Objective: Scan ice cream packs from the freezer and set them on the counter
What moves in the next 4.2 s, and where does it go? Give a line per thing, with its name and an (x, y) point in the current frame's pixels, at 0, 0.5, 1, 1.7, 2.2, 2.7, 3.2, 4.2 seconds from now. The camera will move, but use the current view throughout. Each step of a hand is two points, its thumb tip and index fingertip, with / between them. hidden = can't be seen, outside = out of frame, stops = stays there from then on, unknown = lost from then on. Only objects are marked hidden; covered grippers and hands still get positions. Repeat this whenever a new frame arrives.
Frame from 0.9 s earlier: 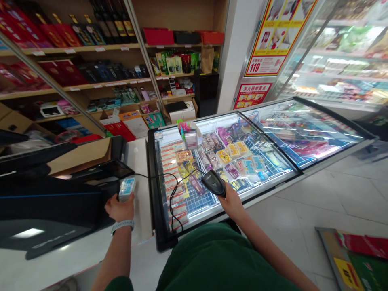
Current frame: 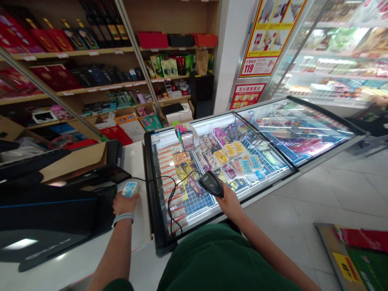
left hand: (140, 193)/(123, 193) (145, 190)/(127, 194) (145, 189)/(123, 191) (173, 176)/(165, 167) (210, 176)/(211, 165) (226, 174)/(232, 169) (225, 176)/(230, 175) (216, 176)/(218, 176)
right hand: (218, 195)/(215, 184) (219, 195)/(215, 185) (220, 195)/(217, 185) (221, 195)/(218, 186) (223, 195)/(220, 185) stops

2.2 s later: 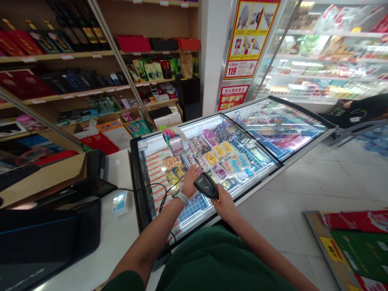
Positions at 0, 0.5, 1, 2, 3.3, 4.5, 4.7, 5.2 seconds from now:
clear pack with purple label: (212, 175) hidden hidden (207, 173) (188, 169) (177, 164) stops
left hand: (200, 179)/(201, 168) (216, 176)/(221, 169) (215, 178)/(221, 176) (206, 178)/(208, 179) (186, 178)/(184, 165) (174, 173)/(172, 161) stops

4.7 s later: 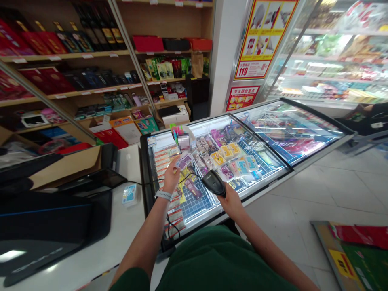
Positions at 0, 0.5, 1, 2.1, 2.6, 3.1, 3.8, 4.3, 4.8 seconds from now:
black handheld barcode scanner: (214, 183) (212, 183) (211, 183) (209, 184) stops
clear pack with purple label: (184, 162) (183, 162) (183, 162) (152, 175) (128, 189) (128, 191) stops
left hand: (180, 169)/(180, 158) (179, 170)/(179, 158) (179, 169)/(178, 158) (154, 183)/(147, 172) (131, 196)/(120, 189) unknown

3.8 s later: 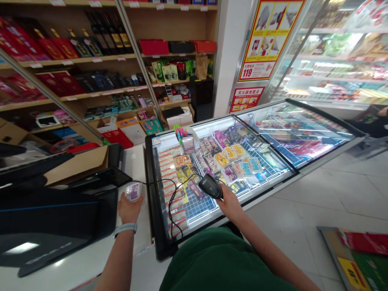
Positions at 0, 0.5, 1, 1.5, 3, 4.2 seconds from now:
black handheld barcode scanner: (210, 187) (211, 187) (212, 187) (214, 187) (219, 185) (218, 186)
clear pack with yellow label: (221, 159) (221, 159) (221, 159) (221, 159) (223, 159) (211, 160)
left hand: (143, 195)/(124, 192) (144, 194)/(123, 191) (151, 187)/(138, 178) (175, 182)/(168, 171) (224, 166)/(214, 154) (210, 162)/(208, 162)
right hand: (220, 198)/(215, 188) (221, 198)/(216, 187) (221, 198)/(216, 187) (223, 199)/(218, 188) (227, 199)/(223, 188) (227, 199)/(223, 188)

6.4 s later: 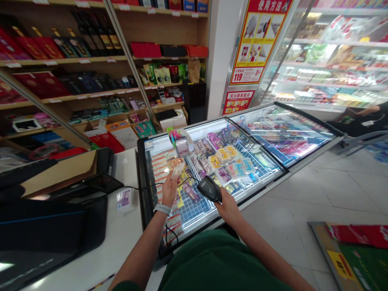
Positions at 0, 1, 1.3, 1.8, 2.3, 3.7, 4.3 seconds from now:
clear pack with yellow label: (178, 170) (178, 174) (180, 173) (184, 171) (180, 169) (172, 170) (119, 194)
left hand: (177, 177)/(176, 172) (179, 180)/(178, 176) (181, 179)/(179, 173) (185, 177)/(183, 172) (183, 175)/(181, 170) (173, 177)/(170, 173) (120, 201)/(118, 201)

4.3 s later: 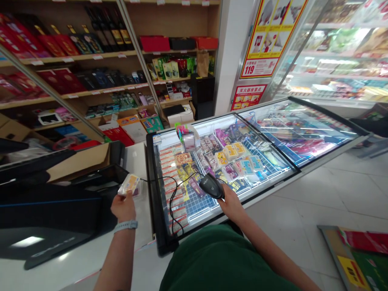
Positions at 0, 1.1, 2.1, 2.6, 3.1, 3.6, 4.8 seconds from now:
black handheld barcode scanner: (212, 186) (211, 188) (213, 186) (215, 185) (217, 185) (219, 183) (222, 182)
left hand: (131, 191)/(129, 191) (130, 202)/(130, 193) (155, 184)/(155, 175) (179, 178)/(180, 169) (200, 174)/(201, 164) (212, 170)/(215, 160) (225, 166)/(223, 158)
right hand: (221, 198)/(216, 189) (220, 198)/(216, 189) (222, 197)/(217, 188) (224, 197)/(219, 186) (225, 197)/(221, 186) (227, 197)/(223, 185) (230, 196)/(226, 184)

